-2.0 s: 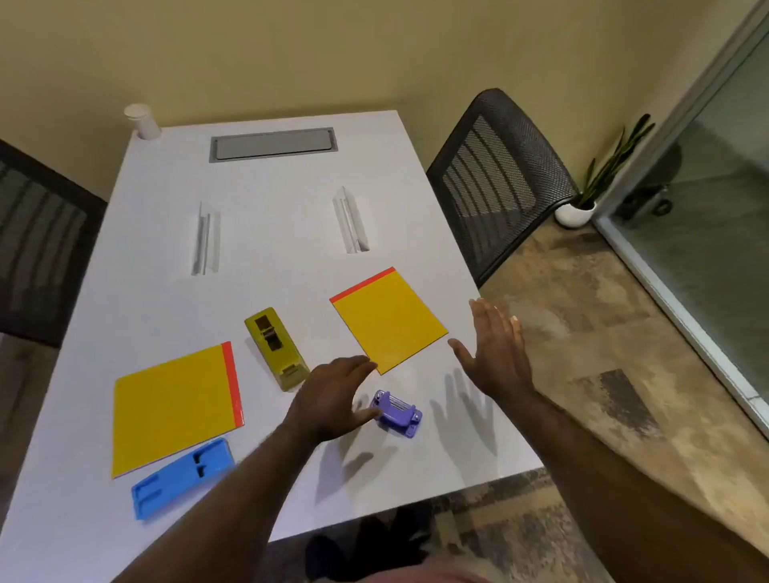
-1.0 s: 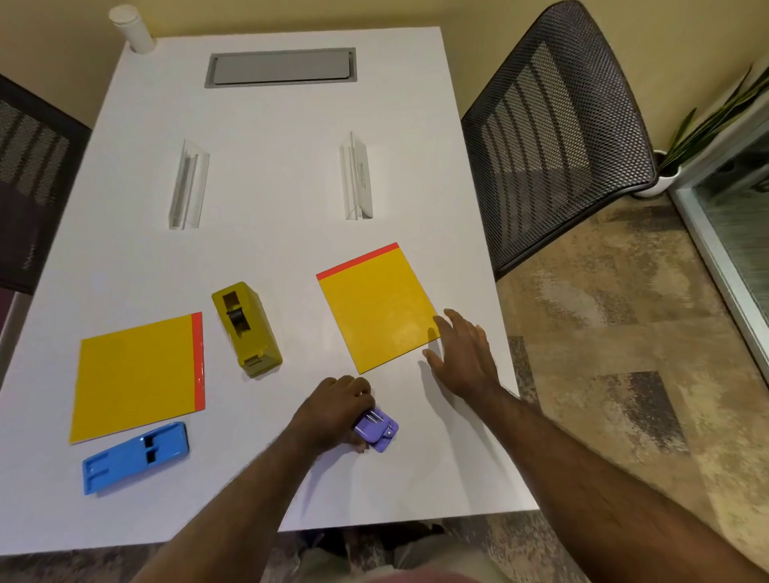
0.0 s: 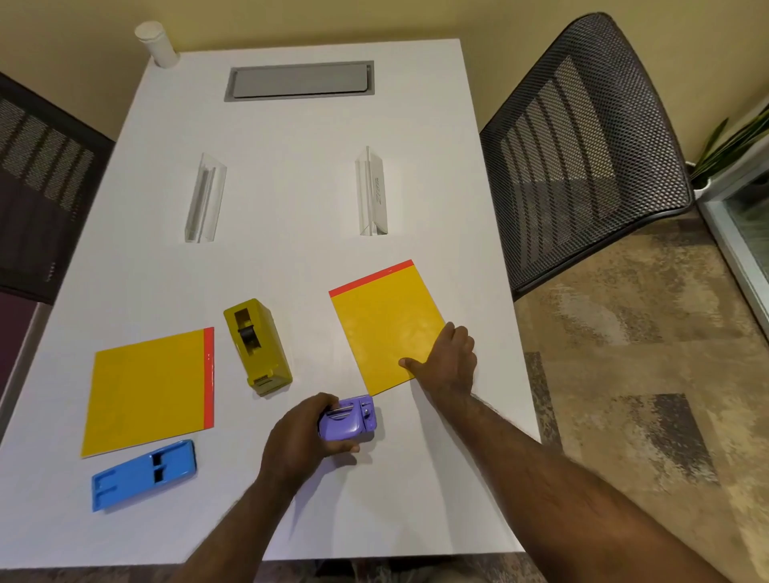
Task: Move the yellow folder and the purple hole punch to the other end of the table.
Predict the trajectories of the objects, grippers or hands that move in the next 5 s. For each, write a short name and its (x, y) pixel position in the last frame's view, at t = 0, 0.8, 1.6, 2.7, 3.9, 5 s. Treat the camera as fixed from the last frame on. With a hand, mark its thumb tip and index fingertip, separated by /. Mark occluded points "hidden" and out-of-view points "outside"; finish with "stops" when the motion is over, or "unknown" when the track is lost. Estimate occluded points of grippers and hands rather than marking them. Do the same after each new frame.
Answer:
purple hole punch: (347, 420) (329, 428) (373, 486) outside outside outside
yellow folder with red edge: (388, 326) (391, 329) (555, 454) outside outside outside
left hand: (363, 446)/(343, 408) (345, 459)/(324, 419) (382, 525)/(359, 469) outside outside outside
right hand: (400, 358)/(446, 334) (417, 355)/(440, 336) (588, 520)/(603, 497) outside outside outside

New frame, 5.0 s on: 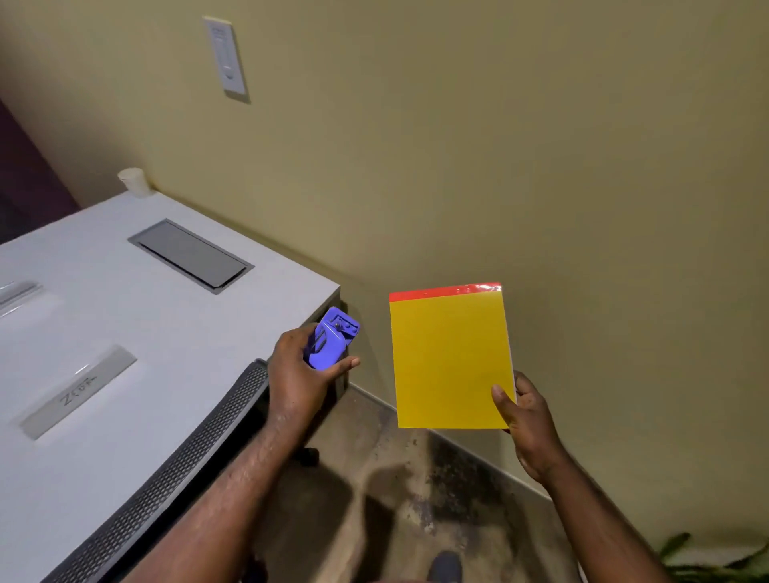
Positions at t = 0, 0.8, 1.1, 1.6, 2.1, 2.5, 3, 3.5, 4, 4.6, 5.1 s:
purple hole punch: (332, 338) (246, 252) (192, 248) (162, 254) (171, 256) (168, 266) (165, 254) (172, 254) (192, 252) (217, 248) (253, 246)
yellow folder with red edge: (452, 357) (332, 258) (289, 249) (238, 242) (220, 244) (218, 247) (218, 249) (216, 245) (216, 238) stops
left hand: (360, 362)/(330, 332) (270, 267)/(237, 263) (217, 264)/(189, 258) (194, 269)/(163, 276) (201, 276)/(171, 278) (202, 290)/(169, 289) (201, 285)/(164, 271) (207, 283)/(177, 269) (219, 267)/(199, 275) (237, 258)/(220, 259) (228, 298)/(191, 306)
right hand: (492, 389)/(488, 370) (367, 262)/(357, 254) (318, 247)/(310, 243) (264, 235)/(263, 236) (241, 231)/(247, 233) (242, 236)/(247, 238) (242, 239)/(249, 237) (242, 242)/(245, 235) (226, 292)/(213, 263) (223, 282)/(220, 257) (247, 267)/(263, 249)

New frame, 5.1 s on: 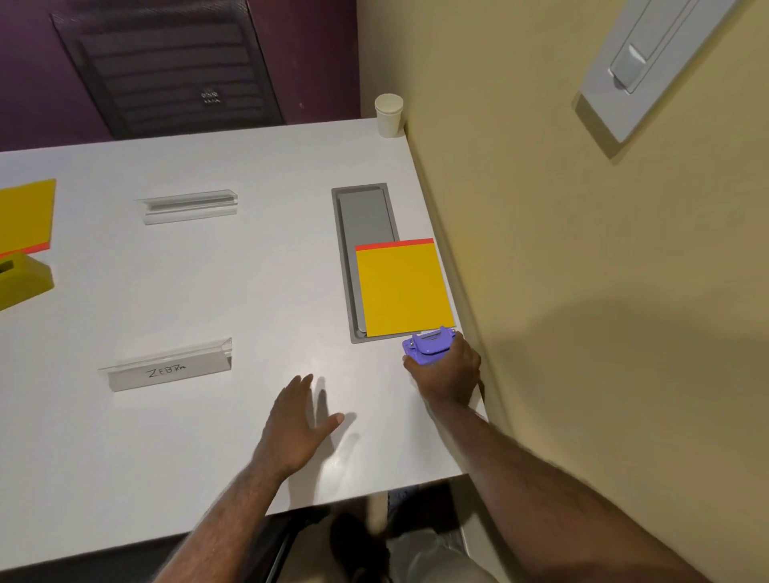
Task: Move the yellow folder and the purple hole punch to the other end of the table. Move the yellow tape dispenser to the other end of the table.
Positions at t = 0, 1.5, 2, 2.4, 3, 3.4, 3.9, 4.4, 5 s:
purple hole punch: (430, 346) (443, 334) (443, 334) (443, 334) (443, 334) (443, 334) (443, 334) hidden hidden
left hand: (340, 411)/(305, 372) (331, 442)/(296, 390) (326, 442)/(296, 394) (326, 440)/(296, 395) (325, 439)/(295, 396) (325, 440)/(295, 396) (301, 412)/(271, 368) outside unknown
right hand: (405, 358)/(447, 338) (378, 324)/(407, 299) (372, 332)/(372, 300) (376, 340)/(364, 307) (378, 339)/(364, 308) (381, 335)/(366, 307) (342, 325)/(335, 289) (83, 421)/(52, 376) outside

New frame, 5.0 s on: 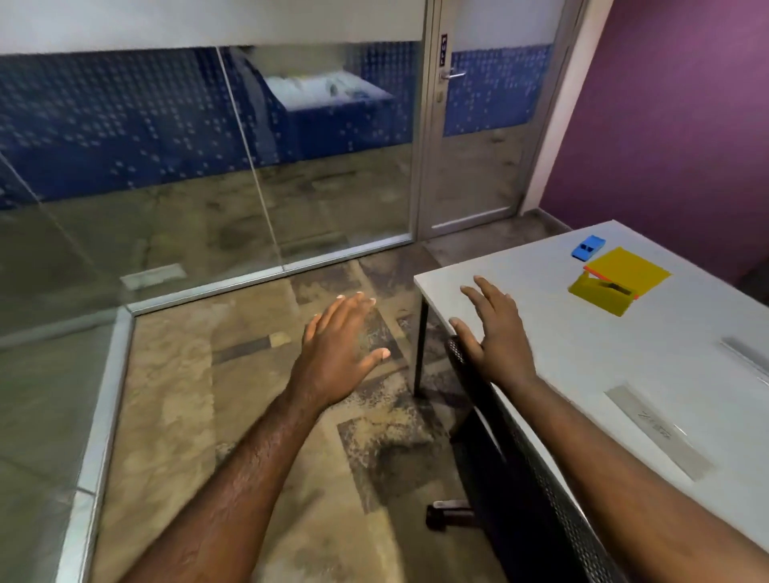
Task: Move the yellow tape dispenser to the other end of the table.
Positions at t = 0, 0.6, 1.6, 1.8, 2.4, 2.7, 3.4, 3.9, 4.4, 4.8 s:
yellow tape dispenser: (602, 293) (602, 293) (602, 293) (602, 293) (602, 293) (602, 293) (589, 297) (571, 295) (530, 262) (519, 260)
left hand: (381, 348)/(366, 298) (350, 309)/(337, 272) (450, 248)/(462, 229) (456, 244)/(470, 228) (500, 251)/(513, 237) (512, 260)/(524, 247) (504, 283)/(521, 272) (499, 275)/(515, 265) (503, 252)/(532, 235) (493, 248)/(532, 234)
right hand: (453, 318)/(462, 289) (440, 278)/(450, 258) (500, 268)/(519, 262) (504, 270)/(524, 265) (560, 278)/(585, 273) (595, 286)/(624, 277) (597, 296)/(609, 291) (566, 298)/(583, 295) (516, 264)/(538, 260) (497, 260)/(534, 251)

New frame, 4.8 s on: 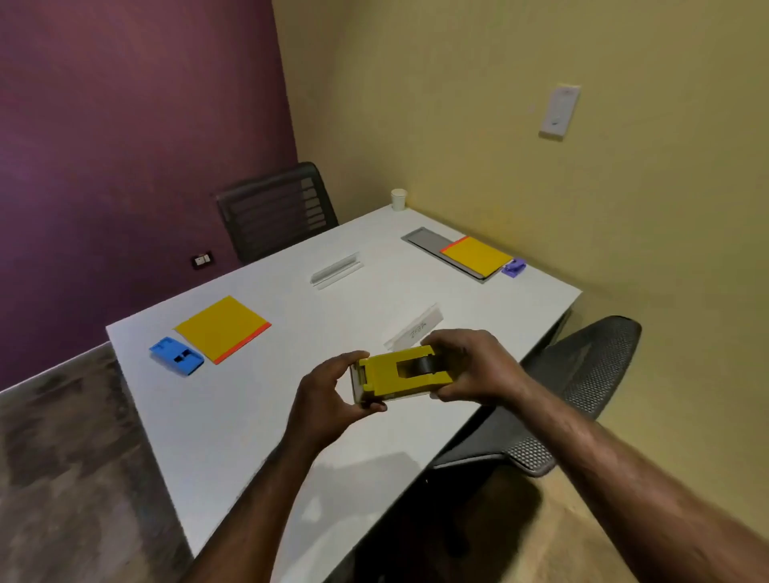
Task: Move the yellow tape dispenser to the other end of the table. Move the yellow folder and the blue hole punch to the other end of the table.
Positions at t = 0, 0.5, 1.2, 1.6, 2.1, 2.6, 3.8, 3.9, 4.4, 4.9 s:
yellow tape dispenser: (401, 374) (595, 340) (673, 285) (618, 267) (569, 260) (545, 270) (536, 276) (537, 272) (546, 269) (546, 269)
left hand: (390, 408)/(372, 352) (572, 368)/(565, 314) (662, 303)/(650, 261) (615, 279)/(597, 248) (573, 270)/(553, 251) (555, 276)/(533, 266) (547, 277)/(522, 270) (550, 269)/(524, 261) (536, 258)/(512, 241) (586, 328)/(559, 320)
right hand: (439, 393)/(428, 345) (633, 367)/(628, 312) (711, 303)/(719, 256) (643, 277)/(644, 242) (593, 264)/(587, 238) (567, 268)/(555, 252) (554, 266)/(542, 251) (552, 267)/(538, 245) (537, 248)/(523, 239) (583, 290)/(550, 273)

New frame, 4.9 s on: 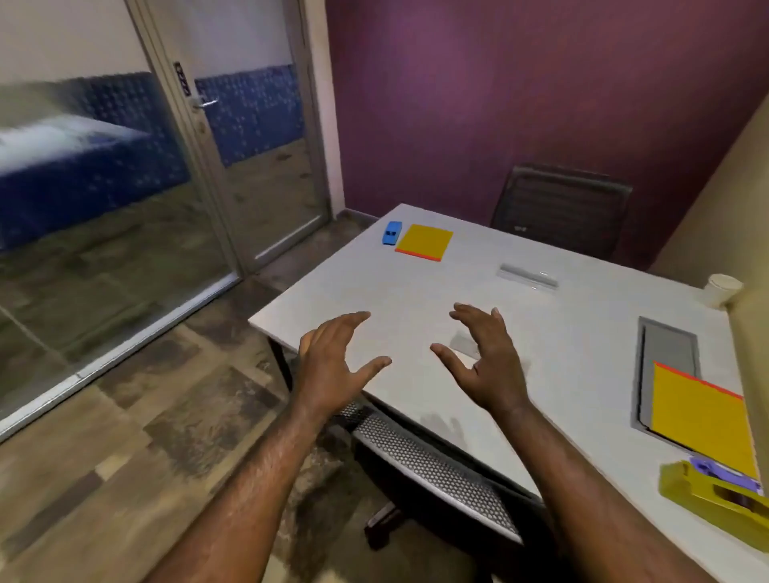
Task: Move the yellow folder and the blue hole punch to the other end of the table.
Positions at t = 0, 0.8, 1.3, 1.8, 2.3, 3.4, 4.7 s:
left hand: (387, 357)/(368, 314) (141, 385)/(106, 352) (123, 342)/(91, 314) (108, 284)/(95, 262) (160, 232)/(160, 213) (282, 186)/(297, 173) (374, 192)/(392, 188)
right hand: (436, 345)/(450, 315) (176, 349)/(181, 317) (171, 310)/(170, 287) (157, 272)/(163, 256) (199, 234)/(209, 223) (297, 193)/(313, 191) (372, 231)/(391, 232)

